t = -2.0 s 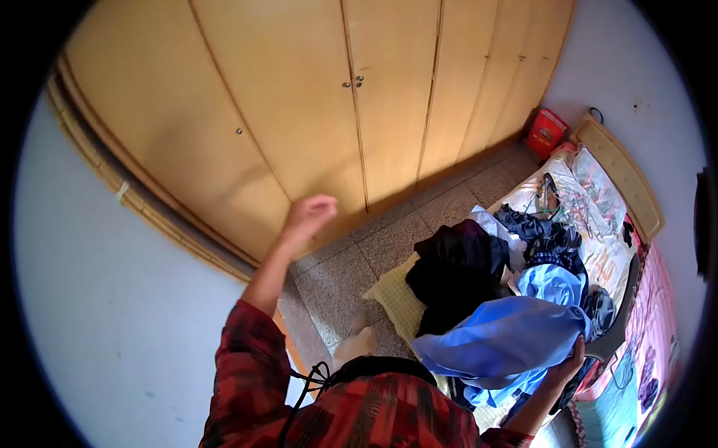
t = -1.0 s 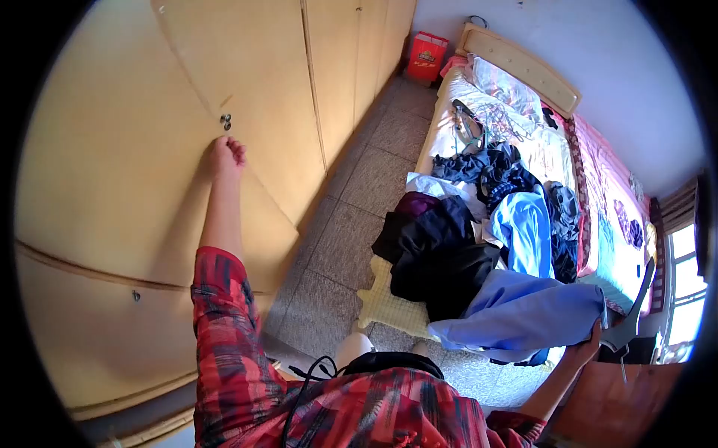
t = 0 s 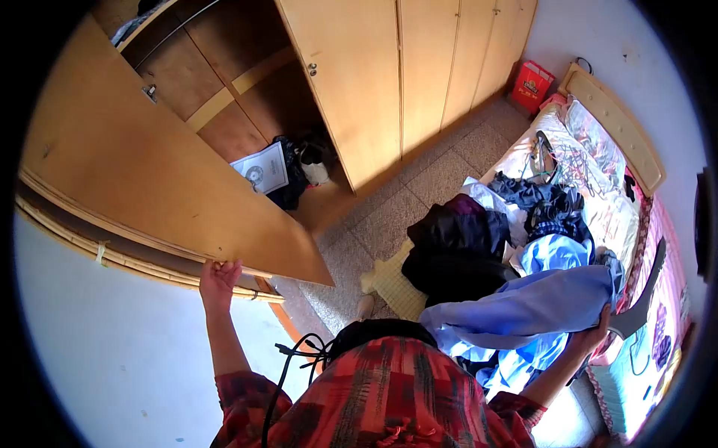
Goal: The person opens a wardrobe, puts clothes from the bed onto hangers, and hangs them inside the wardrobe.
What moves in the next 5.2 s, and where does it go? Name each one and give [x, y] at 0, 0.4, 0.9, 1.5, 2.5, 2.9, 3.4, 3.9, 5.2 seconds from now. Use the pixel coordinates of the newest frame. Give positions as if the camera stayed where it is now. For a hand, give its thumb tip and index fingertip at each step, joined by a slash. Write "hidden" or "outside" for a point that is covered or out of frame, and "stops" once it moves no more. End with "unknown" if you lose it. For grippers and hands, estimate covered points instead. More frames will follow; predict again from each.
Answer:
wooden wardrobe door (left-hinged): [151, 188] [208, 146] stops
wooden wardrobe door (right-hinged): [357, 87] [357, 87] [357, 39] [431, 39] [452, 21] stops
light blue jacket: [525, 310] [531, 306] [532, 300] [531, 295] [553, 212] [541, 235] [547, 234] [580, 258] [533, 232]
wide silver hanger: [632, 317] [638, 317] [609, 375] [597, 370] [632, 208] [617, 296] [618, 287] [670, 135] [607, 194]
left hand: [211, 258]/[219, 266] [367, 178]/[359, 161] [309, 44]/[301, 47] [429, 66]/[418, 53] [558, 222]/[592, 189] [549, 169]/[555, 188] [545, 155]/[558, 176] [581, 237]/[596, 168] [589, 211]/[594, 201]
right hand: [605, 307]/[603, 299] [601, 313]/[608, 304] [580, 347]/[584, 347] [568, 339]/[575, 338] [601, 196]/[600, 202] [583, 287]/[586, 282] [581, 268]/[582, 266] [662, 162]/[664, 159] [583, 216]/[595, 223]

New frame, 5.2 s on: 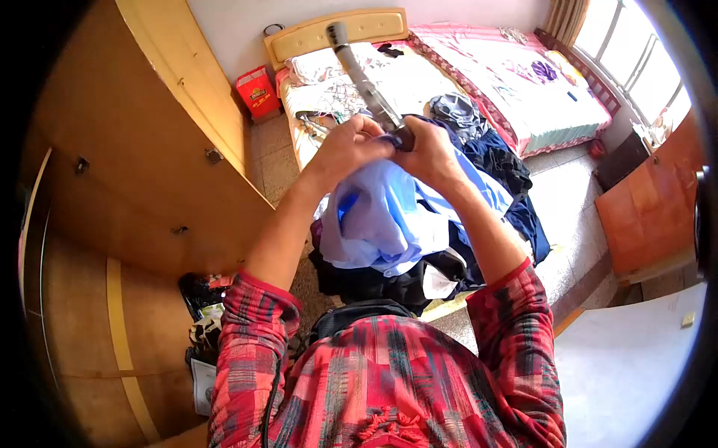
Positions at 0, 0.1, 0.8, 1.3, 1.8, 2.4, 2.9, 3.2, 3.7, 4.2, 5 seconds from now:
light blue jacket: [376, 218] [381, 213] [399, 224] [371, 211] [378, 215] [372, 230] [370, 234] [374, 232] [331, 209] [360, 220] [329, 244]
wide silver hanger: [384, 112] [394, 90] [482, 135] [543, 207] [457, 218] [387, 149] [408, 164] [446, 151] [500, 157] [474, 161] [281, 186]
left hand: [388, 148]/[382, 132] [386, 187]/[374, 144] [368, 237]/[382, 213] [310, 168]/[333, 166] [362, 182]/[378, 180] [337, 191]/[341, 178] [336, 196]/[343, 155] [340, 166]/[339, 149] [270, 159]/[294, 144] [347, 189]/[358, 165] [206, 180]/[228, 156]
right hand: [389, 154]/[403, 140] [406, 139]/[414, 130] [475, 169]/[484, 167] [537, 241]/[538, 223] [472, 241]/[484, 230] [507, 221]/[519, 214] [448, 217]/[442, 120] [399, 196]/[383, 132] [524, 173]/[538, 147] [507, 173]/[515, 165] [396, 190]/[396, 181]

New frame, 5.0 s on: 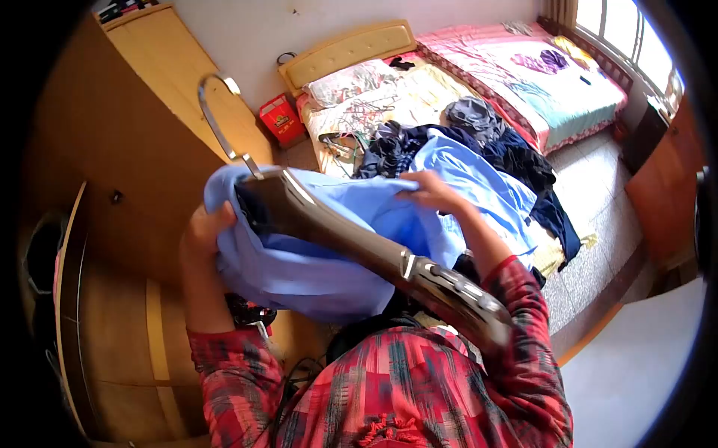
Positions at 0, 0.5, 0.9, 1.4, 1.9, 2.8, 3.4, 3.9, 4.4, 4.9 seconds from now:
light blue jacket: [331, 252] [349, 206] [341, 198] [314, 248] [299, 282] [208, 287] [174, 258] [175, 259] [175, 269] [166, 286]
wide silver hanger: [280, 204] [266, 183] [230, 178] [233, 233] [207, 263] [127, 271] [86, 241] [93, 246] [95, 252] hidden
left hand: [217, 203]/[237, 183] [246, 203]/[246, 186] [219, 210]/[216, 196] [216, 278]/[192, 243] [196, 311]/[201, 282] [137, 294]/[141, 284] [101, 238]/[103, 249] [107, 243]/[107, 252] [109, 251]/[110, 256] [173, 229]/[173, 225]
right hand: [397, 199]/[397, 190] [430, 115]/[438, 109] [343, 252]/[336, 227] [301, 223]/[284, 201] [260, 248]/[249, 232] [167, 255]/[157, 248] [214, 222]/[210, 216] [222, 214]/[219, 209] [216, 217]/[213, 213] [275, 249]/[277, 244]

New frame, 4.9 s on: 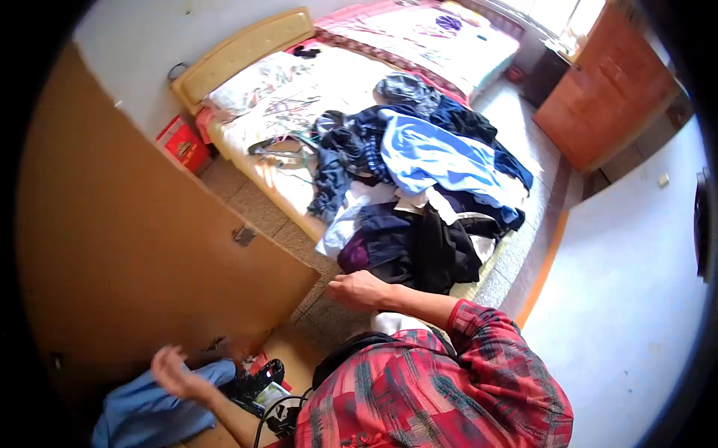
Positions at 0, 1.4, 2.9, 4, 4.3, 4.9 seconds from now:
light blue shirt with patch: [443, 162] [443, 162] [443, 162] [436, 145] [467, 158] [518, 176]
green wire hanger: hidden [301, 146] [378, 216] [431, 146] [482, 126] [569, 93]
left hand: [169, 356]/[163, 350] [320, 298]/[321, 298] [393, 217]/[391, 230] [362, 228]/[360, 226] [359, 211]/[357, 204] [407, 242]/[413, 208]
right hand: [338, 298]/[335, 290] [300, 169]/[307, 167] [394, 233]/[388, 221] [439, 148]/[438, 149] [501, 112]/[495, 114] [611, 66]/[595, 60]

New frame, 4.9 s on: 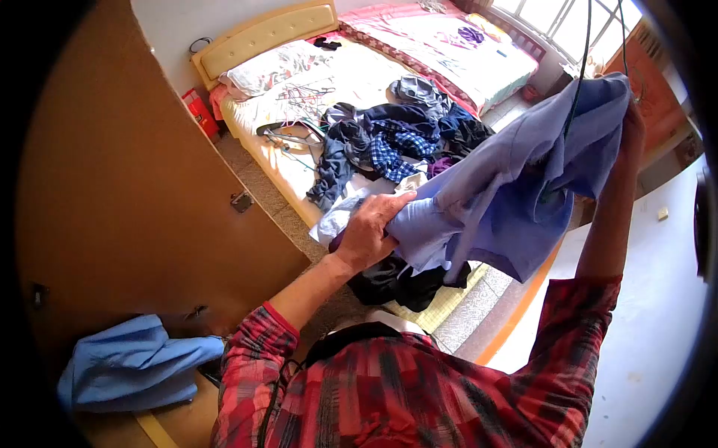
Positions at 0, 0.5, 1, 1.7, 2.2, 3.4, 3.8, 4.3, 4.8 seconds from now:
light blue shirt with patch: [516, 185] [413, 230] [395, 240] [427, 232] [413, 247] [374, 250] [346, 252] [323, 264] [373, 235]
green wire hanger: [574, 112] [519, 135] [441, 170] [483, 177] [469, 177] [489, 197] [428, 197] [369, 245] [342, 251]
left hand: [404, 230]/[413, 199] [398, 176]/[395, 157] [423, 215]/[419, 208] [417, 250]/[413, 199] [420, 218]/[417, 219] [470, 229]/[449, 201] [413, 194]/[392, 190] [368, 252]/[365, 237] [306, 262]/[295, 248]
right hand: [617, 92]/[603, 85] [523, 151]/[515, 150] [441, 207]/[438, 203] [475, 179]/[471, 195] [476, 207]/[483, 209] [471, 205]/[469, 191] [429, 240]/[448, 200] [377, 239]/[383, 179] [487, 144]/[480, 129]

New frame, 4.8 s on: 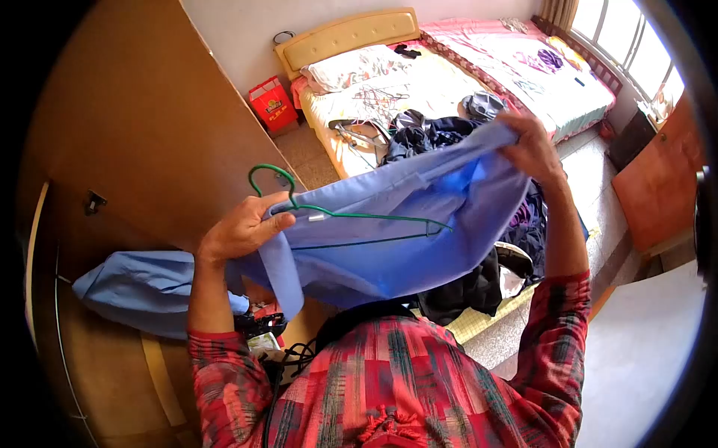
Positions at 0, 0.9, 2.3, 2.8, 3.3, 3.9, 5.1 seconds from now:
light blue shirt with patch: [393, 230] [371, 183] [243, 257] [222, 271] [165, 290] [140, 309] [126, 296]
green wire hanger: [331, 222] [314, 132] [190, 206] [165, 220] [115, 255] [80, 293] hidden
left hand: [293, 219]/[297, 211] [313, 144]/[304, 122] [187, 214]/[177, 218] [180, 256]/[157, 244] [156, 302]/[157, 293] [152, 318]/[123, 314] [112, 306]/[104, 296]
right hand: [499, 150]/[492, 134] [361, 196]/[380, 186] [283, 226]/[281, 215] [239, 236]/[234, 225] [148, 271]/[151, 269] [120, 299]/[128, 294] [84, 278]/[90, 271]

